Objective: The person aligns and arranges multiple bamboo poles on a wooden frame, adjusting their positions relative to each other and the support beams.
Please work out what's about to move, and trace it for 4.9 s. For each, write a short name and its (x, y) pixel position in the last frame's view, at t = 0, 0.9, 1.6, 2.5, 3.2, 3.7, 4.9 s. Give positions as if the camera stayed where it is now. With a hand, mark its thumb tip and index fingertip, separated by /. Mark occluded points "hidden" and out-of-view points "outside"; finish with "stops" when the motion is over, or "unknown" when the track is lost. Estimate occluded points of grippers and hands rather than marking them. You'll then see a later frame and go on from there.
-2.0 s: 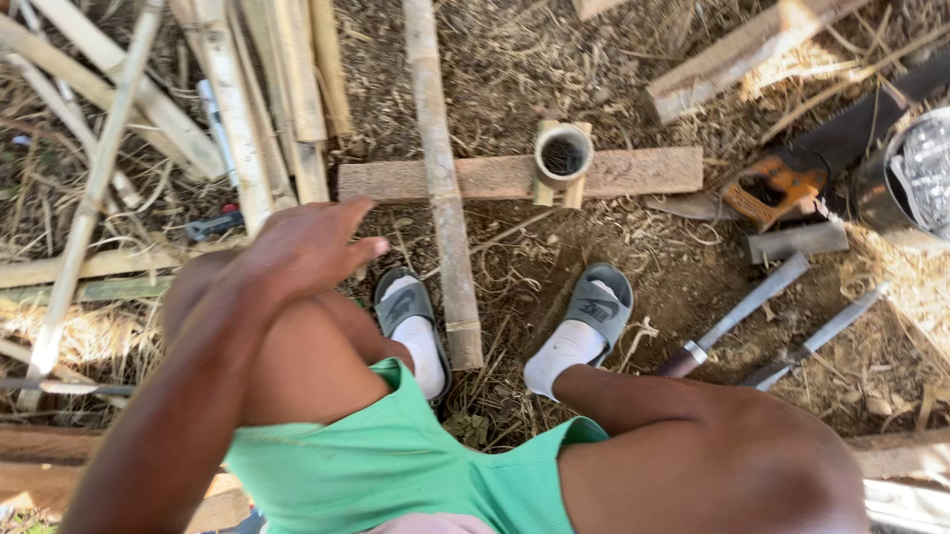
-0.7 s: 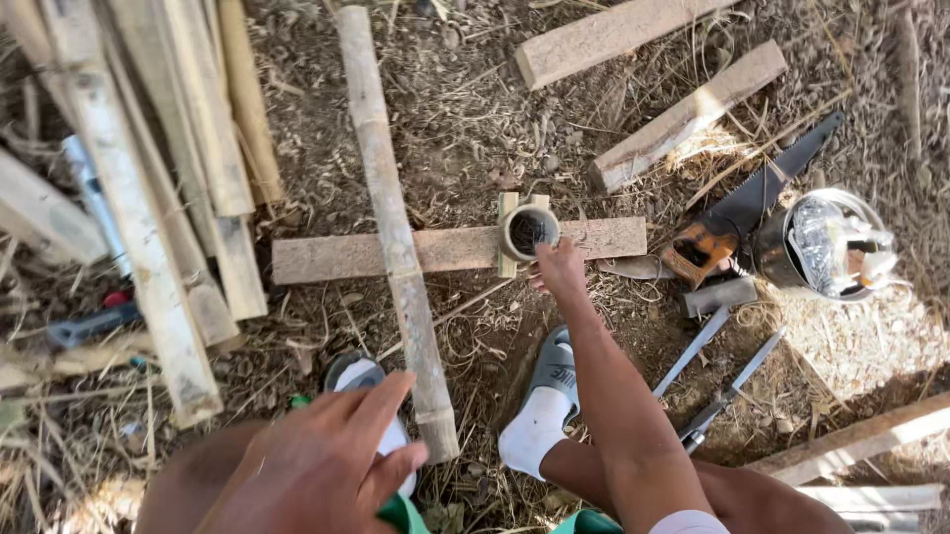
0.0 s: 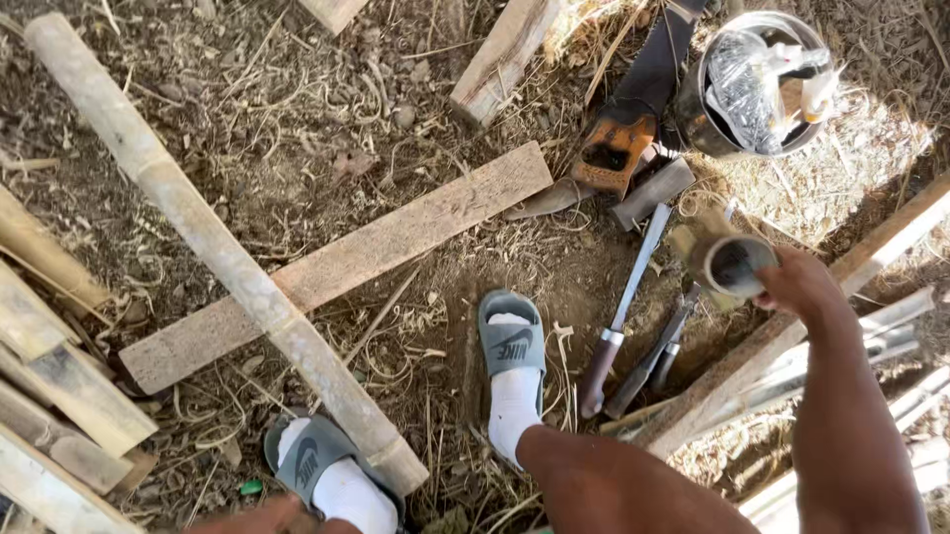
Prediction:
short gray bamboo slat: (223, 252) (240, 290) (264, 287) (369, 273) (350, 294) (344, 290) (379, 281)
smooth yellow bamboo slat: (25, 314) (25, 314) (25, 314) (25, 314) (25, 314) (25, 314) outside
left hand: (266, 474)/(280, 408) (268, 319)/(276, 287) (337, 311)/(306, 249) (290, 315)/(255, 285) (282, 347)/(256, 299) (298, 343)/(274, 300) (56, 351)/(66, 307)
right hand: (760, 277)/(762, 271) (426, 393)/(422, 325) (505, 238)/(492, 189) (465, 257)/(439, 207) (463, 241)/(463, 200) (634, 184)/(638, 162) (439, 287)/(406, 231)

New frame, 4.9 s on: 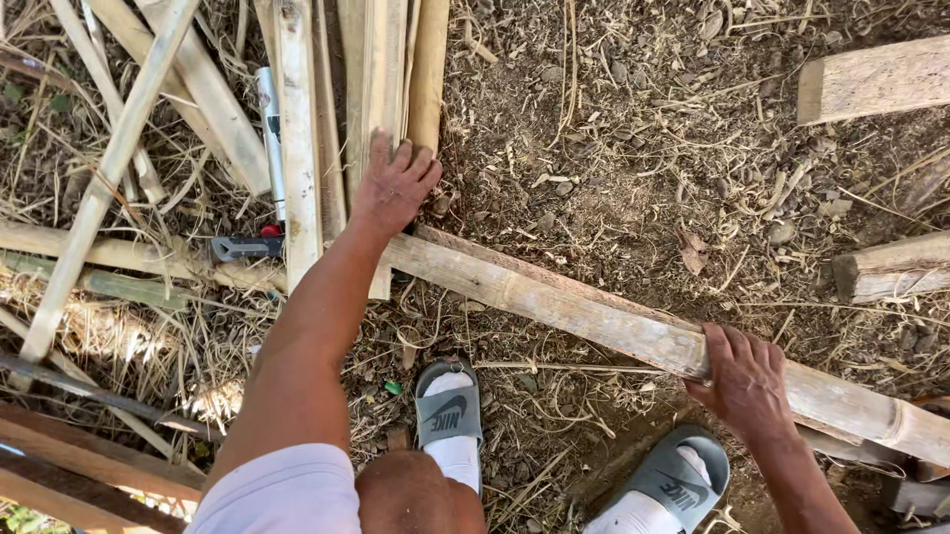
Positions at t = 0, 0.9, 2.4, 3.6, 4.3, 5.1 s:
short gray bamboo slat: (646, 338) (649, 353) (614, 354) (630, 356) (735, 393) (735, 393)
smooth yellow bamboo slat: (386, 71) (385, 50) outside outside outside outside
left hand: (411, 183)/(441, 159) (398, 169)/(351, 133) (560, 358)/(588, 312) (570, 358)/(585, 304) (436, 351)/(389, 288) outside
right hand: (685, 390)/(709, 322) (696, 411)/(754, 361) (902, 407)/outside (870, 391)/outside outside outside

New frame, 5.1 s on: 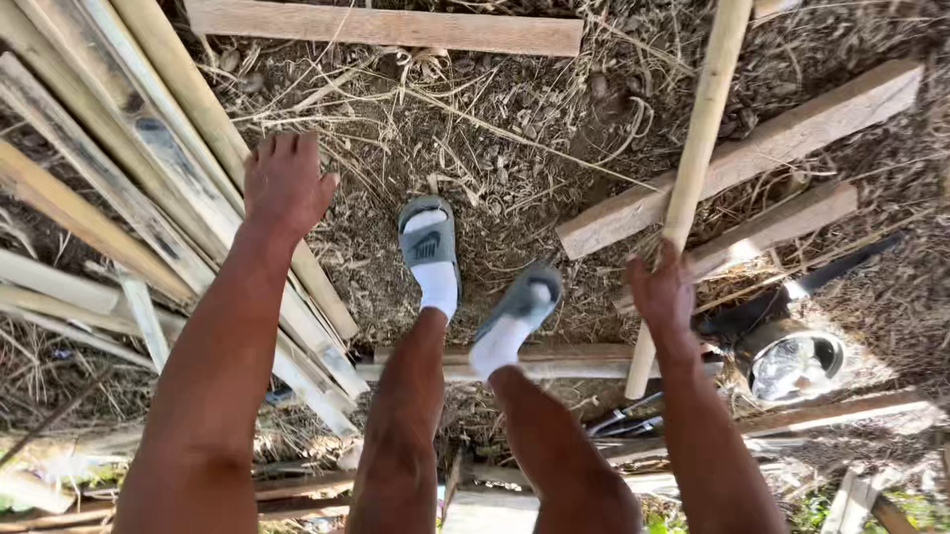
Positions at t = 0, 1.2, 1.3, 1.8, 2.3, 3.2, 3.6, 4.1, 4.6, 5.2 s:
smooth yellow bamboo slat: (693, 171) (802, 126) (791, 190) (791, 190) (791, 190) (791, 190) (791, 190) (767, 258) (810, 284) (685, 220)
flat reddish wooden plank: (386, 28) (115, 51) (125, 148) (81, 61) (149, 239) stops
long weathered gray slat: hidden outside outside outside outside (458, 128) (515, 116) (563, 112) (560, 147) (527, 138)
left hand: (333, 189)/(309, 147) (193, 170)/(155, 189) (177, 177)/(145, 204) (212, 157)/(135, 138) (276, 145)/(237, 91) (310, 144)/(259, 92) (421, 146)/(415, 85) (426, 133)/(404, 94) (417, 156)/(396, 121) (392, 147)/(365, 111)
right hand: (637, 260)/(653, 246) (730, 155)/(789, 139) (692, 103)/(740, 62) outside outside (577, 175)/(578, 138) (554, 146)/(549, 118) (738, 263)/(788, 272) (757, 308)/(791, 308) (725, 212)/(780, 216)

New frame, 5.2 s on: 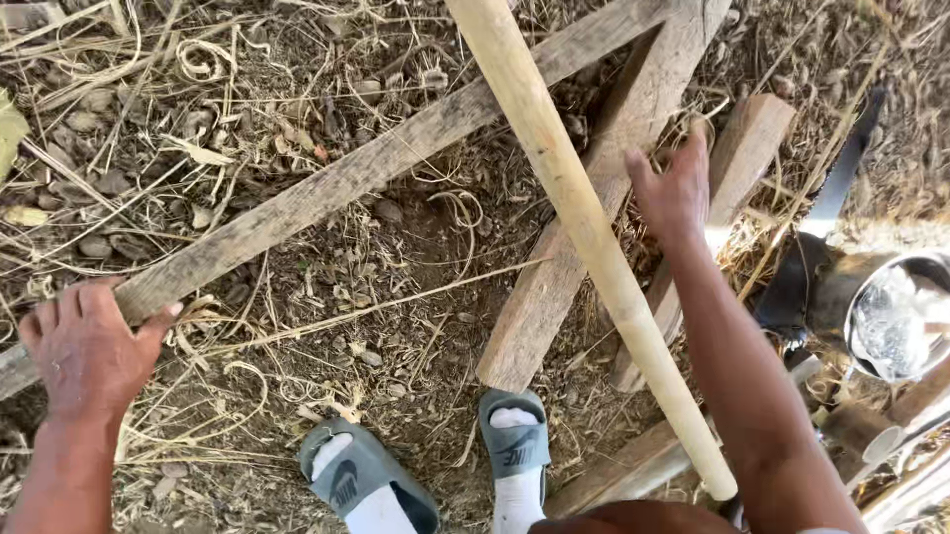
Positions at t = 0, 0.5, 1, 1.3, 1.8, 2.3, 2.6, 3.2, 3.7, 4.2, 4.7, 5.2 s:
short gray bamboo slat: hidden hidden (532, 518) (532, 518) (532, 518) (532, 518) (532, 518) (532, 518) (465, 488) (466, 456) (455, 403) (455, 403)
smooth yellow bamboo slat: (582, 223) (582, 223) (582, 223) (560, 228) (546, 256) (546, 256) (546, 256) (546, 256) (546, 256) (546, 256) (584, 172) (609, 231)
long weathered gray slat: (349, 178) (330, 202) (31, 235) stops
thick wooden beam: (612, 171) (613, 214) (571, 248) (533, 268) (415, 315) (366, 209) stops
left hand: (175, 309)/(107, 291) (177, 328)/(118, 304) (344, 385)/(319, 356) (469, 371)/(456, 310) (306, 391)/(283, 338) outside/(227, 533) outside outside outside/(410, 500) outside outside outside
right hand: (631, 158)/(705, 124) (613, 183)/(698, 155) (599, 262)/(656, 226) (558, 327)/(618, 280) (645, 486)/(691, 449) outside outside outside (659, 422)/(682, 399) (660, 484)/(686, 453) (621, 459)/(616, 444) (656, 451)/(648, 441)

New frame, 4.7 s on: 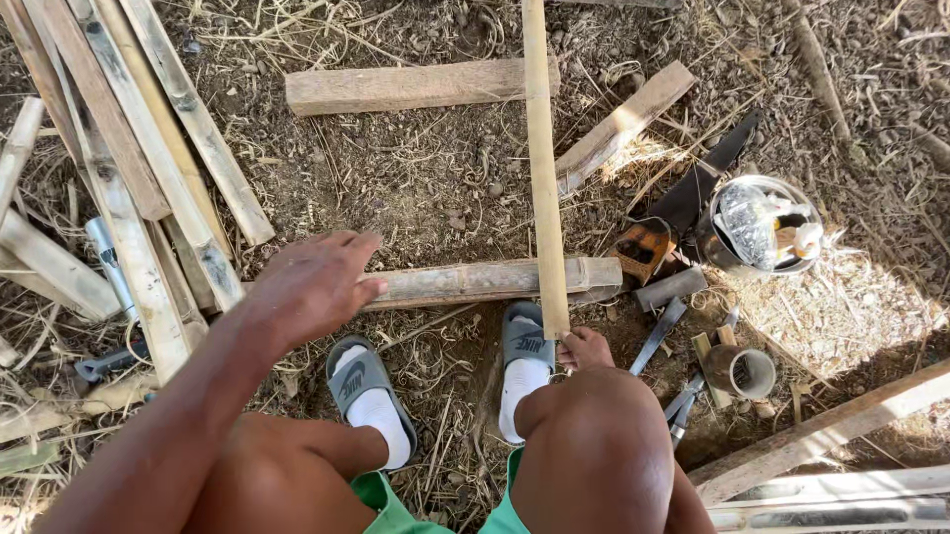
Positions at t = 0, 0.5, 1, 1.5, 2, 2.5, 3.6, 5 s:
smooth yellow bamboo slat: (543, 163) (555, 176) (545, 119) (581, 117) (536, 97) (536, 97) (536, 97) (563, 131)
bamboo slat with dark knot: (196, 119) (196, 119) (196, 119) (196, 119) (169, 121) (183, 111) (503, 123) (526, 141)
yellow bamboo slat with node ring: (156, 156) (156, 156) (156, 156) (156, 156) (156, 156) (156, 156) (158, 155) (490, 116)
left hand: (380, 285)/(371, 236) (364, 282)/(352, 250) (378, 284)/(375, 264) (337, 250)/(333, 230) (265, 212)/(224, 206) (267, 203)/(272, 200) (254, 277)/(193, 281) (470, 218)/(486, 225)
right hand: (564, 333)/(563, 335) (591, 312)/(587, 315) (558, 285)/(599, 258) (592, 275)/(614, 252) (558, 309)/(574, 284) (526, 290)/(534, 269) (563, 266)/(558, 279) (554, 259)/(588, 236)

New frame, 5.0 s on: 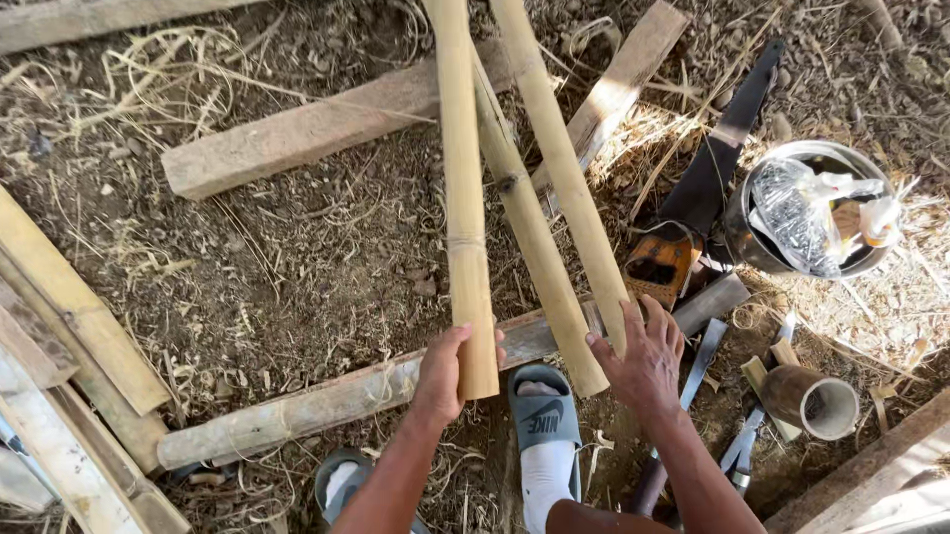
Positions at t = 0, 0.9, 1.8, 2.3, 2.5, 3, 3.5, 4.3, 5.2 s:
smooth yellow bamboo slat: (564, 171) (573, 144) (568, 159) (568, 159) (568, 159) (568, 159) (568, 159) (568, 159) (565, 201)
bamboo slat with dark knot: (520, 200) (529, 164) (520, 185) stops
yellow bamboo slat with node ring: (465, 193) (455, 189) (458, 126) (471, 340) outside outside (399, 253) (470, 210) (499, 217)
left hand: (468, 323)/(491, 319) (497, 346)/(498, 351) (375, 434)/(356, 428) outside outside outside (441, 232)/(447, 233) (490, 225)/(485, 221) (514, 221)/(509, 224)
right hand: (587, 341)/(626, 301) (564, 339)/(609, 287) (666, 319)/(755, 230) outside (842, 404)/(894, 370) outside/(769, 480) (679, 426)/(676, 396) (564, 388)/(563, 391) (628, 345)/(635, 353)

